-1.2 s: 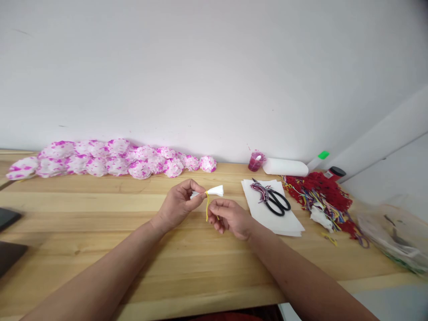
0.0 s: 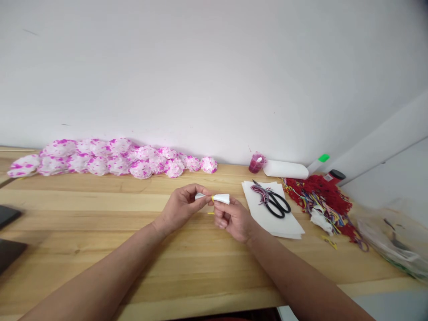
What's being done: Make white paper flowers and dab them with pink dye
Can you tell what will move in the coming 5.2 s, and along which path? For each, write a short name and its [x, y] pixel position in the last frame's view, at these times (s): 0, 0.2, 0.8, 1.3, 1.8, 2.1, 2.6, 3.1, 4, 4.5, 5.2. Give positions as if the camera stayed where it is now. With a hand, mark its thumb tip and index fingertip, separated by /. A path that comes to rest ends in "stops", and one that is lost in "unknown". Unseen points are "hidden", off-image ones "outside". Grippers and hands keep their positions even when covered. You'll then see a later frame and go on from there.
white pleated paper flower: [215, 199] [216, 200] [211, 203] [205, 202] [209, 216] [211, 218] [206, 215] [210, 219] [206, 224] [210, 213] [209, 220]
yellow string: [211, 202] [214, 213] [211, 213] [213, 207] [216, 206] [215, 206] [215, 205] [216, 204] [216, 205] [207, 197] [209, 208]
left hand: [211, 197]/[210, 196] [213, 202]/[214, 196] [210, 202]/[211, 204] [208, 204]/[207, 205] [215, 215]/[212, 213] [212, 202]/[214, 201] [213, 200]/[207, 204] [211, 204]/[212, 204] [216, 214]/[214, 212] [211, 205]/[201, 203] [215, 208]/[206, 207]
right hand: [214, 202]/[213, 205] [214, 203]/[214, 204] [212, 206]/[213, 211] [215, 208]/[219, 212] [218, 201]/[222, 206] [219, 199]/[223, 206] [220, 197]/[223, 205] [221, 196]/[225, 206] [218, 198]/[222, 209] [215, 207]/[219, 214] [211, 207]/[208, 209]

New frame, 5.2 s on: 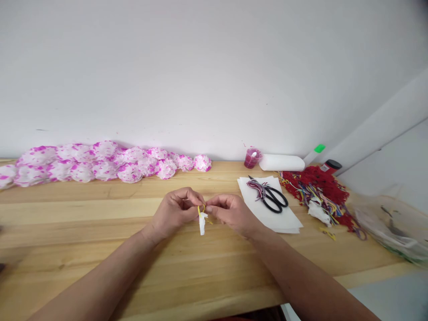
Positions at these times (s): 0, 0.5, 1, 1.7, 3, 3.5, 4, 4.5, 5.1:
white pleated paper flower: [202, 223] [199, 220] [196, 216] [191, 211] [184, 214] [191, 225] [190, 229] [199, 230] [200, 222]
yellow string: [202, 210] [202, 206] [201, 204] [197, 212] [196, 208] [205, 207] [204, 212] [205, 204] [196, 201]
left hand: [208, 209]/[199, 209] [205, 207]/[197, 206] [201, 199]/[197, 201] [197, 193]/[190, 193] [200, 195]/[193, 193] [206, 206]/[201, 207] [207, 208]/[202, 210] [209, 216]/[202, 216] [205, 211]/[196, 208]
right hand: [204, 208]/[202, 210] [210, 204]/[212, 206] [209, 206]/[214, 211] [202, 230]/[207, 233] [211, 212]/[213, 215] [210, 201]/[215, 206] [209, 202]/[213, 208] [205, 206]/[208, 205] [208, 211]/[208, 208]

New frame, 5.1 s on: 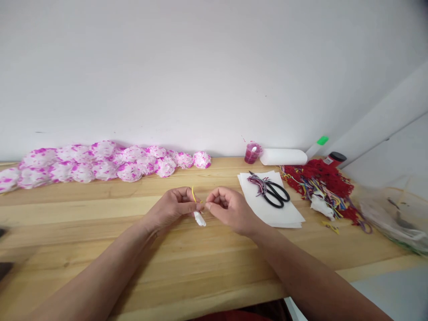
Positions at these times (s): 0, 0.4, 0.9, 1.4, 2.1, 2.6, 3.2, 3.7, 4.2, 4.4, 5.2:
white pleated paper flower: [200, 218] [201, 220] [200, 220] [200, 219] [200, 218] [190, 211] [192, 213] [208, 197] [204, 205] stops
yellow string: [195, 198] [199, 201] [193, 199] [195, 202] [196, 201] [197, 200] [192, 198] [206, 196] [204, 206] stops
left hand: [205, 208]/[196, 205] [206, 210]/[196, 208] [204, 207]/[194, 204] [205, 203]/[200, 199] [207, 204]/[202, 202] [199, 193]/[195, 195] [197, 187]/[191, 191] [202, 195]/[200, 185] [201, 191]/[198, 187] [200, 189]/[202, 188] [199, 189]/[199, 185]
right hand: [208, 207]/[208, 205] [208, 210]/[209, 210] [206, 214]/[206, 216] [201, 208]/[201, 209] [203, 204]/[207, 204] [205, 216]/[212, 216] [201, 230]/[202, 234] [208, 195]/[212, 198] [204, 202]/[208, 199] [202, 205]/[206, 206] [202, 207]/[201, 200]

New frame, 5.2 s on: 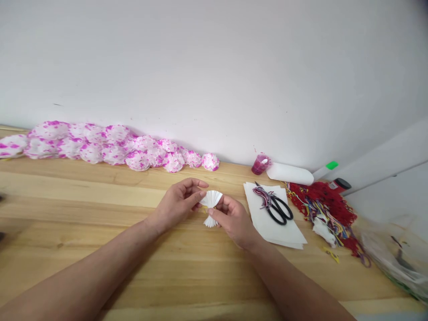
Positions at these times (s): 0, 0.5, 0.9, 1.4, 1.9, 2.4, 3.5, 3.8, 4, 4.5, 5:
white pleated paper flower: [211, 208] [213, 205] [215, 205] [214, 205] [213, 205] [214, 205] [216, 207] [215, 205] stops
left hand: [208, 191]/[206, 187] [210, 196]/[209, 189] [209, 194]/[210, 193] [209, 194]/[208, 201] [210, 197]/[206, 207] [211, 194]/[210, 210] [213, 199]/[216, 207] [213, 206]/[218, 206] stops
right hand: [207, 210]/[206, 203] [209, 205]/[208, 200] [215, 199]/[215, 196] [214, 199]/[214, 199] [224, 198]/[226, 196] [217, 205]/[215, 206] stops

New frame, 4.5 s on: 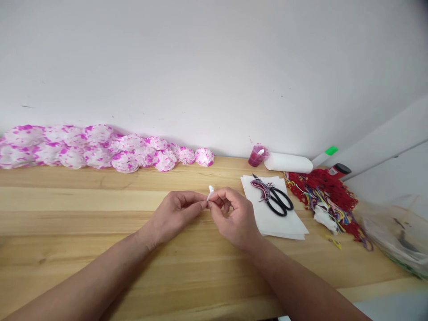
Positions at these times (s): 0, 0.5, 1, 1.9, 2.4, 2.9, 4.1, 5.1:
left hand: [209, 204]/[214, 204] [207, 205]/[214, 205] [207, 206]/[214, 205] [208, 202]/[211, 208] [210, 201]/[208, 210] [210, 200]/[208, 208] stops

